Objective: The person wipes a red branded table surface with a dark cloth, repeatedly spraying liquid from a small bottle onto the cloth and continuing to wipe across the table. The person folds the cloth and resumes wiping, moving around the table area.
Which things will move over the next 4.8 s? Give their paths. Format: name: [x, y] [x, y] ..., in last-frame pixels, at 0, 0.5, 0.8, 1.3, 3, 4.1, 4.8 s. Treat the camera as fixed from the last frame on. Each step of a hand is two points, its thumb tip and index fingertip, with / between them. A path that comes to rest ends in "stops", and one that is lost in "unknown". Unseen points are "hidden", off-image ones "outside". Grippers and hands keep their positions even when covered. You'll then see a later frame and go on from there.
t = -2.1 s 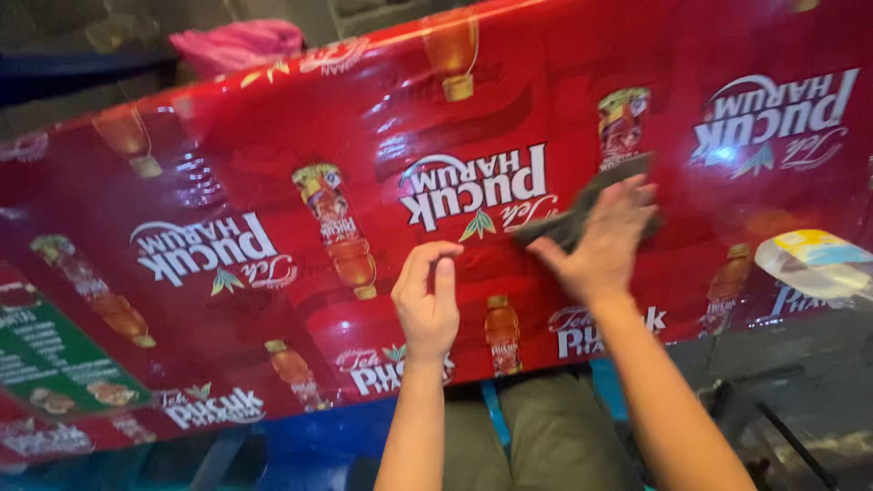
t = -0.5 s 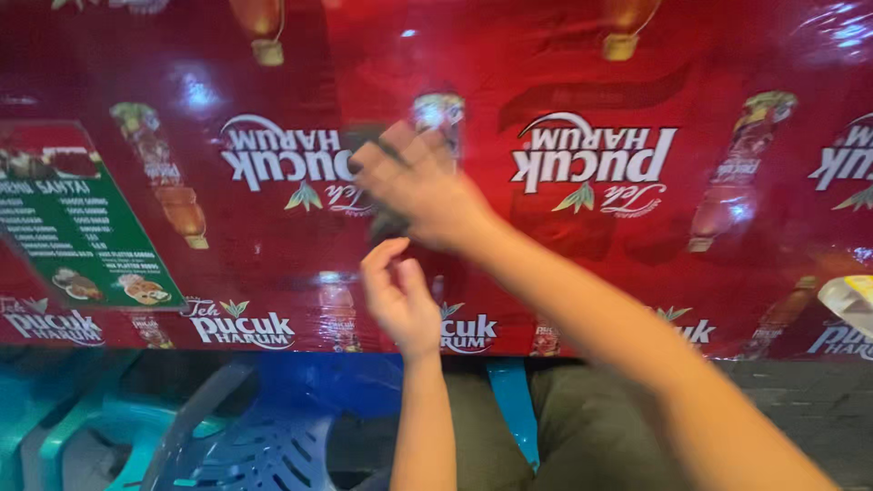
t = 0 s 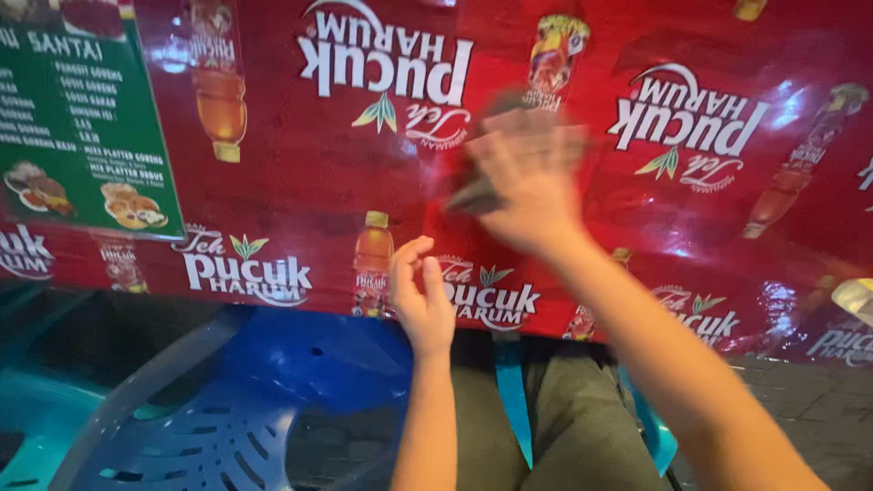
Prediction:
dark gray cloth: [511, 150] [708, 115] [607, 226] [593, 198] [332, 92] [260, 237] [260, 138]
left hand: [429, 256]/[428, 242] [435, 295]/[435, 283] [448, 301]/[450, 289] [442, 304]/[445, 294] [280, 319]/[278, 302] [269, 205]/[266, 195] [276, 205]/[271, 194]
right hand: [475, 201]/[486, 131] [662, 138]/[726, 71] [564, 267]/[578, 210] [546, 240]/[565, 188] [309, 119]/[308, 79] [284, 195]/[248, 219] [280, 165]/[235, 123]

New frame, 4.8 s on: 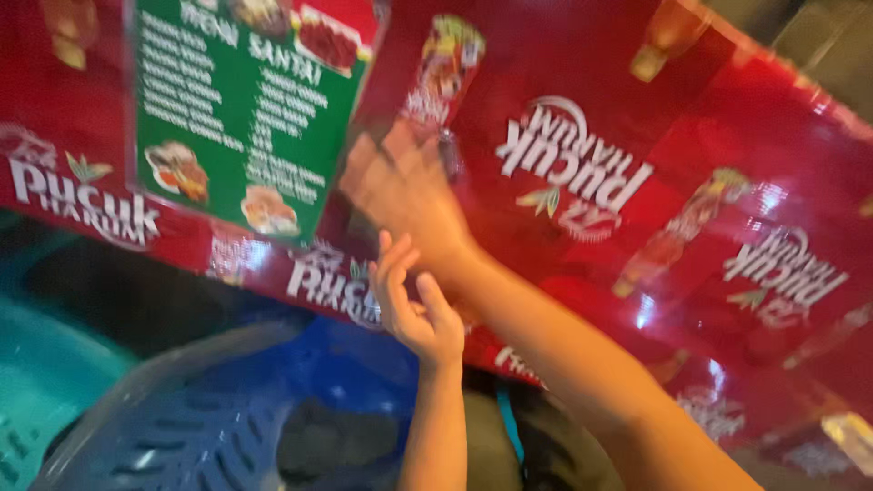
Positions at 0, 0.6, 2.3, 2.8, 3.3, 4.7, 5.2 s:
dark gray cloth: [396, 177] [669, 82] [614, 109] [580, 226] [507, 281] [830, 178] outside
left hand: [423, 266]/[418, 251] [458, 297]/[444, 269] [424, 330]/[405, 299] [492, 298]/[458, 253] [575, 303]/[545, 240] [585, 217]/[553, 159] [441, 163]/[413, 104]
right hand: [402, 204]/[380, 160] [603, 76]/[627, 33] [574, 109]/[605, 61] [559, 260]/[554, 221] [465, 304]/[474, 264] [762, 187]/[846, 138] [398, 26]/outside

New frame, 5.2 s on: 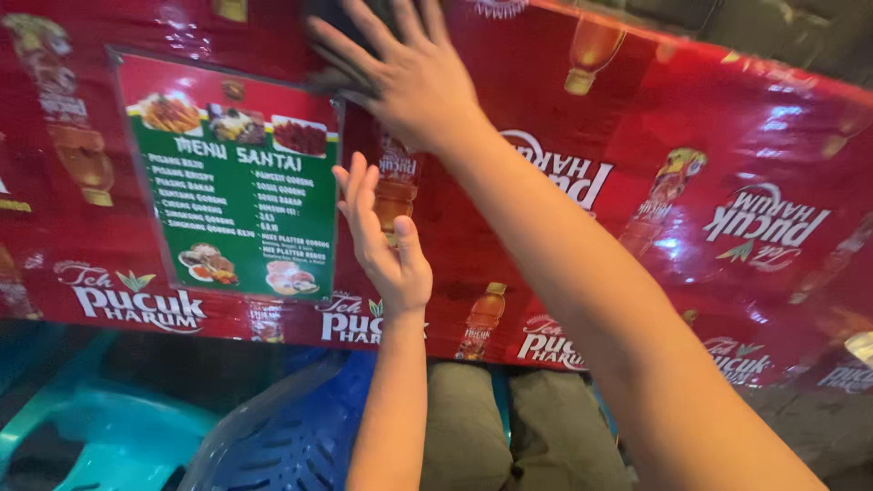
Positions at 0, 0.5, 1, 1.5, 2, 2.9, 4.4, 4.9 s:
dark gray cloth: [362, 48] [693, 130] [448, 237] [463, 248] [709, 304] outside outside outside
left hand: [404, 217]/[372, 168] [430, 222]/[405, 184] [428, 283]/[402, 258] [472, 359]/[436, 335] [520, 374]/[500, 341] outside outside outside
right hand: [347, 96]/[327, 29] [640, 150]/[688, 94] [466, 270]/[428, 254] [466, 287]/[439, 260] [688, 306]/[702, 270] outside/[715, 482] outside outside

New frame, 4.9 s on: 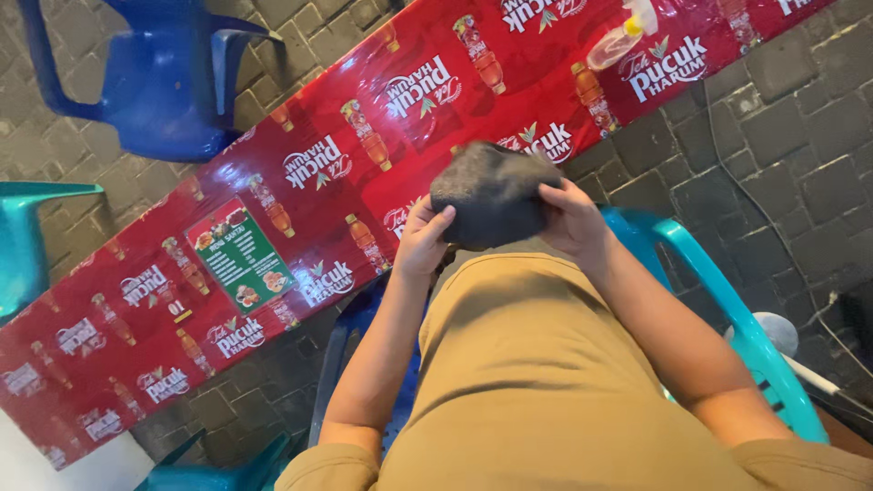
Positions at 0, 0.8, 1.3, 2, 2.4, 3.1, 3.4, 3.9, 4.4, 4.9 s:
dark gray cloth: [495, 195] [480, 204] [484, 200] [462, 194] [478, 224] [516, 200] [539, 166] [546, 167] [574, 169] [591, 235]
left hand: [452, 209]/[461, 196] [439, 203]/[445, 183] [463, 209]/[457, 182] [461, 207]/[459, 179] [473, 220]/[483, 189] [483, 178]/[506, 169] [517, 185]/[526, 148] [528, 181]/[541, 125] [549, 201]/[583, 121] [585, 218]/[600, 203]
right hand: [541, 185]/[515, 171] [513, 182]/[502, 179] [500, 199]/[510, 200] [464, 214]/[458, 201] [507, 235]/[460, 206] [520, 167]/[522, 150] [547, 121]/[553, 101] [571, 205]/[542, 71] [568, 180]/[585, 150] [576, 254]/[607, 241]

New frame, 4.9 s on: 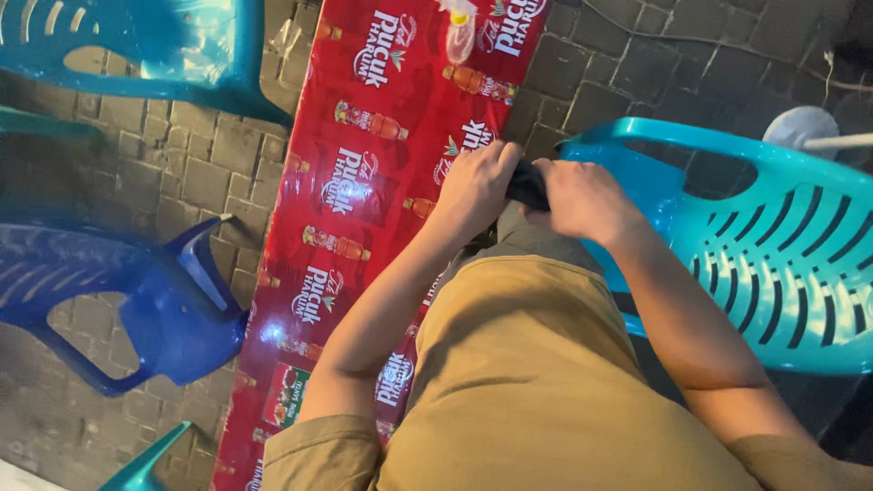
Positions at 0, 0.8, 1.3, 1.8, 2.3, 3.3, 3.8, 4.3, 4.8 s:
dark gray cloth: [528, 185] [572, 95] [588, 72] [666, 68] [673, 88] hidden hidden [728, 29] [867, 70]
left hand: [513, 176]/[512, 157] [575, 136]/[579, 63] [601, 106]/[600, 67] [659, 65]/[669, 46] [697, 67]/[701, 47] [657, 53]/[661, 39] [648, 47]/[646, 50] [770, 26]/outside outside
right hand: [529, 209]/[546, 179] [569, 111]/[588, 51] [578, 89]/[609, 27] [730, 39]/[627, 69] [706, 75]/[663, 93] [646, 75]/[657, 75] [659, 53]/[676, 46] [680, 89]/[685, 77] [828, 129]/[810, 96]

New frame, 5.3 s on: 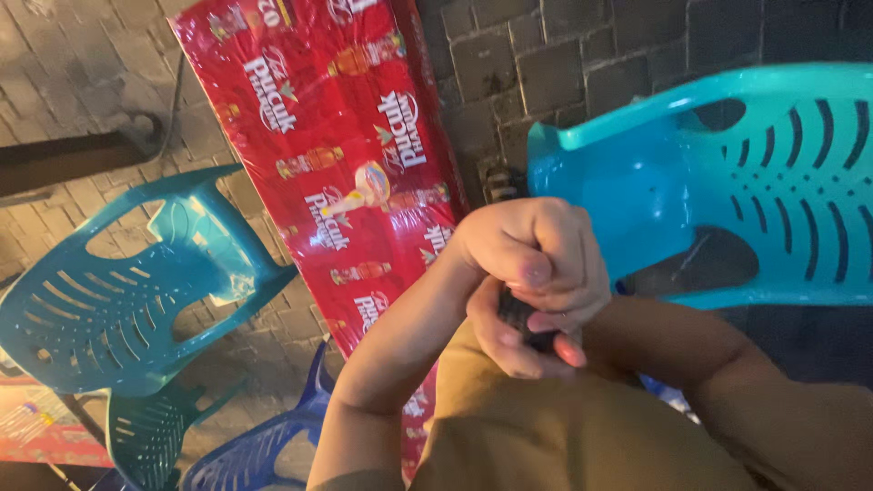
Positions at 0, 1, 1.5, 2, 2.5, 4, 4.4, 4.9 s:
dark gray cloth: [527, 318] hidden hidden hidden [499, 172] hidden hidden [503, 153]
left hand: [533, 276]/[510, 278] [521, 102]/[507, 145] [510, 70]/[502, 108] [503, 64]/[493, 93] [439, 95]/[474, 159] [498, 88]/[495, 127] [485, 84]/[491, 123] [480, 78]/[491, 118]
right hand: [552, 367]/[524, 361] [494, 179]/[497, 168] [482, 144]/[489, 135] [471, 137]/[483, 139] [482, 194]/[487, 169] [480, 155]/[491, 159] [475, 154]/[490, 152] [495, 152]/[506, 142]

